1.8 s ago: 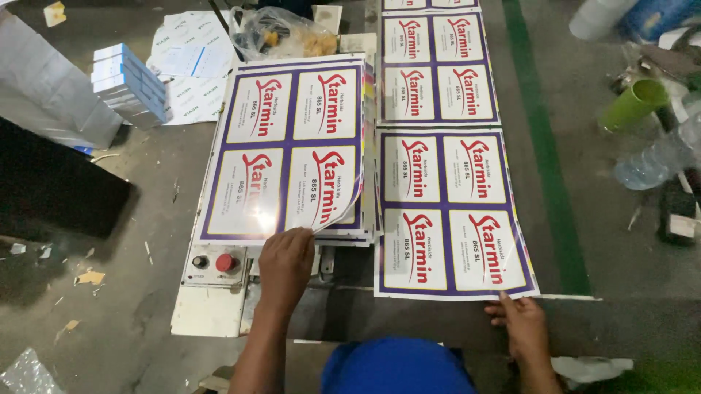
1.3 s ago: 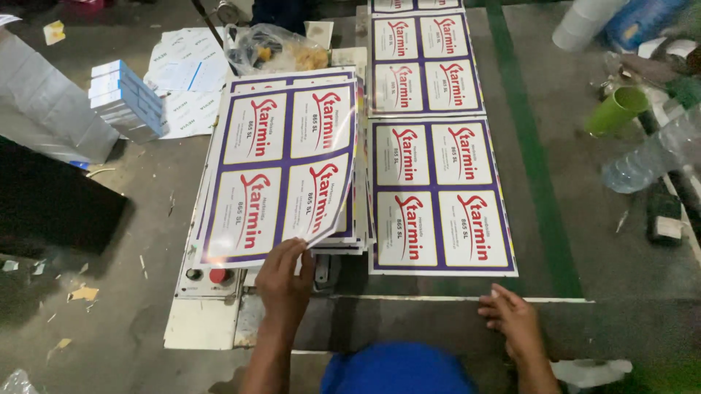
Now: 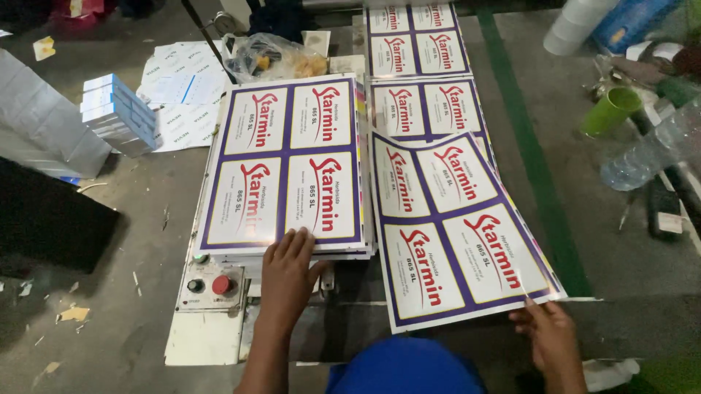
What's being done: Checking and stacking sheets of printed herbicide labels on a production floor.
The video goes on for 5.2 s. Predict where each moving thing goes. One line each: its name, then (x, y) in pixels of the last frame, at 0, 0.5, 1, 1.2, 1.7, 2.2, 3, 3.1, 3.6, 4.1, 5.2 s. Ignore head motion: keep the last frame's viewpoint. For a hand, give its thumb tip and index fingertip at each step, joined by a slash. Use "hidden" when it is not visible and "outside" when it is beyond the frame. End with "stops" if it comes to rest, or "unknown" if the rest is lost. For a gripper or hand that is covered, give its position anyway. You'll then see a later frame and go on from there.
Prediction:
Starmin label sheet: (451, 224) (467, 230) (460, 235) (455, 230) (446, 211) (427, 112) stops
Starmin label sheet: (285, 159) (293, 164) (297, 169) (293, 163) (279, 170) (302, 187) (447, 207) (453, 213) (459, 224) (459, 222) (442, 182)
left hand: (325, 264)/(311, 235) (304, 235)/(301, 233) (318, 255)/(320, 251) (312, 242)/(310, 240) (301, 233)/(297, 230) (386, 271)/(386, 256) (183, 277)/(171, 280) (188, 280)/(176, 287) (199, 277)/(188, 282) (201, 279)/(187, 284) (335, 258)/(330, 240)
right hand: (528, 300)/(525, 297) (538, 314)/(534, 310) (532, 325)/(528, 322) (522, 322)/(519, 316) (521, 288)/(513, 290) (453, 270)/(446, 257) (515, 297)/(510, 293) (523, 304)/(518, 300) (528, 316)/(524, 312) (527, 317)/(523, 313) (488, 260)/(485, 258)

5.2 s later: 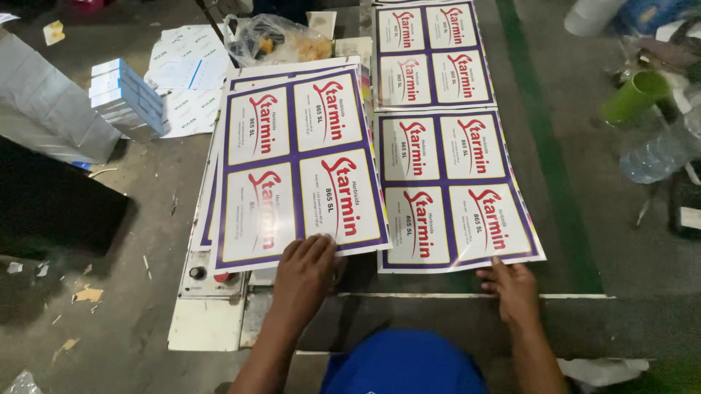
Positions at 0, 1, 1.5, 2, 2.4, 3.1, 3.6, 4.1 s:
Starmin label sheet: (451, 186) (431, 32) stops
Starmin label sheet: (298, 162) (402, 207) (467, 227) (460, 227) (454, 204) (447, 118) stops
Starmin label sheet: hidden (278, 162) (278, 162) (289, 164) (286, 170) (336, 184) (400, 206) (465, 224)
Starmin label sheet: hidden hidden hidden hidden hidden (235, 200) (235, 200) (294, 158)
left hand: (337, 260)/(332, 241) (369, 263)/(363, 246) (325, 256)/(318, 240) (318, 241)/(310, 240) (302, 233)/(297, 231) (399, 282)/(400, 259) (351, 264)/(344, 241) (310, 242)/(308, 234)
right hand: (496, 259)/(493, 256) (478, 281)/(473, 277) (524, 312)/(521, 307) (512, 313)/(508, 308) (499, 274)/(498, 269) (428, 281)/(420, 265) (490, 282)/(486, 275) (538, 313)/(534, 308)

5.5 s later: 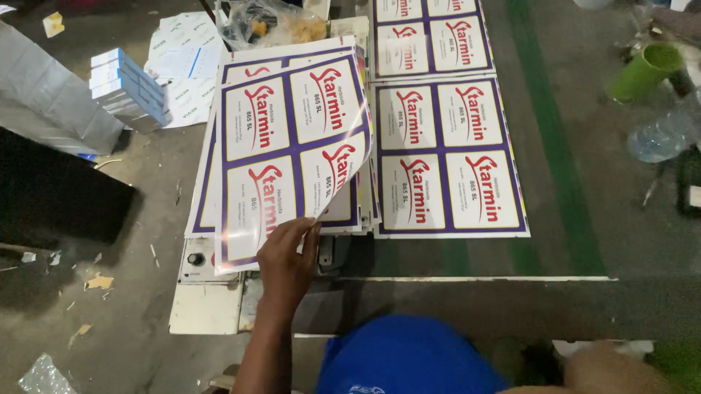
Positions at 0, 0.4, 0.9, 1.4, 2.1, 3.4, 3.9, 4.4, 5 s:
Starmin label sheet: (294, 159) (298, 167) (374, 181) (461, 195) (450, 188) outside stops
Starmin label sheet: hidden (247, 148) (247, 148) (247, 148) (267, 140) hidden hidden hidden (446, 164)
Starmin label sheet: hidden hidden hidden hidden hidden (245, 142) (245, 142) (245, 142) (278, 134)
black control knob: (195, 259) (195, 259) (195, 259) (195, 259) (195, 259) hidden (195, 249) (178, 261) (187, 257)
left hand: (315, 225)/(311, 221) (332, 242)/(331, 232) (413, 282)/(410, 260) (318, 245)/(310, 219) (310, 225)/(306, 220) (181, 244)/(173, 242) (206, 246)/(192, 250) (177, 260)/(160, 265) (315, 236)/(309, 218)
right hand: (533, 382)/(505, 354) (475, 322)/(445, 303) (446, 262)/(442, 256) (513, 281)/(509, 277) (499, 270)/(498, 265) unknown

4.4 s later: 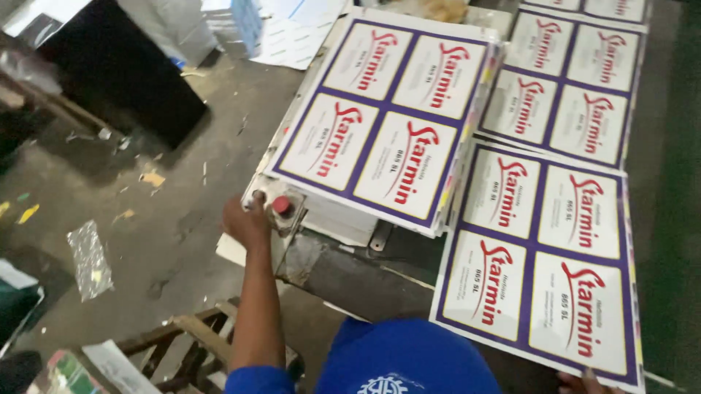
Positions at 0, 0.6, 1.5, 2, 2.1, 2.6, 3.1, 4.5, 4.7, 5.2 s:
Starmin label sheet: hidden (585, 223) outside outside outside outside outside outside hidden hidden
Starmin label sheet: (383, 115) (433, 126) (510, 188) (574, 256) (577, 260) (583, 235) (679, 36) stops
Starmin label sheet: hidden hidden (378, 110) (410, 124) (412, 126) (425, 128) (452, 157) (611, 263) (634, 251) outside
Starmin label sheet: hidden hidden hidden hidden hidden hidden (346, 120) (429, 131) (439, 132) (444, 139)
black control knob: (257, 198) (281, 198) stops
left hand: (257, 197)/(242, 195) (399, 232)/(400, 214) (479, 298)/(483, 276) (403, 244)/(400, 213) (398, 238)/(401, 217) (405, 221)/(406, 213) (437, 263)/(441, 251) (404, 223)/(405, 213) (411, 226)/(409, 219) (411, 238)/(414, 228)

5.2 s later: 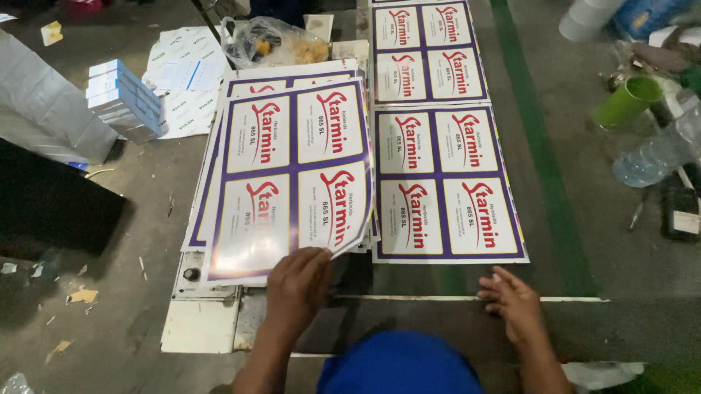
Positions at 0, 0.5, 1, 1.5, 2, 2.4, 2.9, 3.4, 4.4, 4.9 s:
Starmin label sheet: (290, 175) (340, 200) (430, 212) (457, 225) (447, 197) (414, 47) stops
Starmin label sheet: hidden (235, 161) (235, 161) (278, 165) (288, 174) (303, 187) (351, 199) (446, 216) (434, 170) (434, 170)
Starmin label sheet: hidden hidden hidden hidden hidden (226, 172) (226, 172) (226, 172) (291, 169) (333, 201)
left hand: (327, 261)/(325, 252) (403, 294)/(400, 276) (318, 264)/(303, 241) (300, 252)/(298, 241) (319, 257)/(314, 250) (347, 278)/(344, 267) (378, 288)/(370, 267) (321, 266)/(313, 244) (334, 265)/(330, 253) (407, 299)/(401, 281)
right hand: (498, 277)/(494, 271) (425, 283)/(416, 280) (509, 301)/(503, 297) (528, 320)/(524, 317) (503, 282)/(500, 279) (471, 285)/(467, 276) (443, 282)/(436, 277) (522, 306)/(518, 301) (503, 279)/(500, 276) (423, 288)/(414, 288)

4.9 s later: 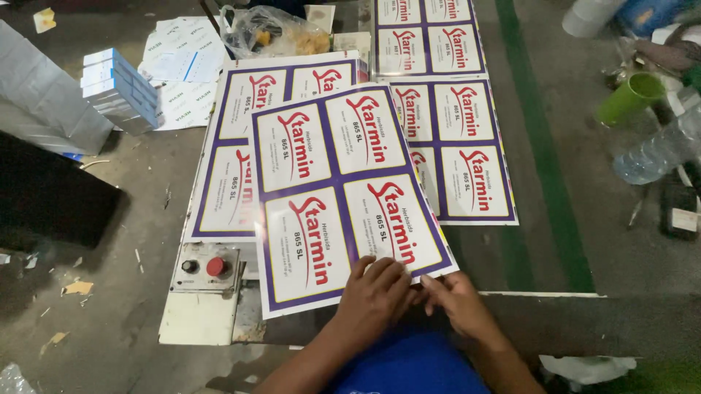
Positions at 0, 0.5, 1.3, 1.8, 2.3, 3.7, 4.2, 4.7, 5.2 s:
Starmin label sheet: (342, 192) (409, 213) (467, 219) (461, 187) (443, 38) stops
Starmin label sheet: (235, 153) (235, 153) (288, 146) (284, 158) (357, 201) (468, 208) (486, 180) stops
Starmin label sheet: hidden hidden hidden hidden (238, 147) (290, 147) (319, 172) (404, 183) (463, 216)
Starmin label sheet: hidden hidden hidden hidden hidden hidden (190, 163) (190, 163) (255, 164)
left hand: (410, 292)/(405, 275) (330, 251)/(315, 230) (322, 247)/(319, 233) (318, 239)/(314, 228) (421, 291)/(414, 274) (331, 234)/(327, 230) (376, 262)/(374, 252) (383, 254)/(380, 240) (324, 235)/(321, 220)
right hand: (425, 282)/(416, 282) (497, 293)/(491, 290) (533, 310)/(528, 304) (514, 266)/(509, 265) (426, 271)/(419, 261) (511, 285)/(508, 280) (475, 271)/(469, 261) (475, 267)/(470, 261) (524, 301)/(531, 288)

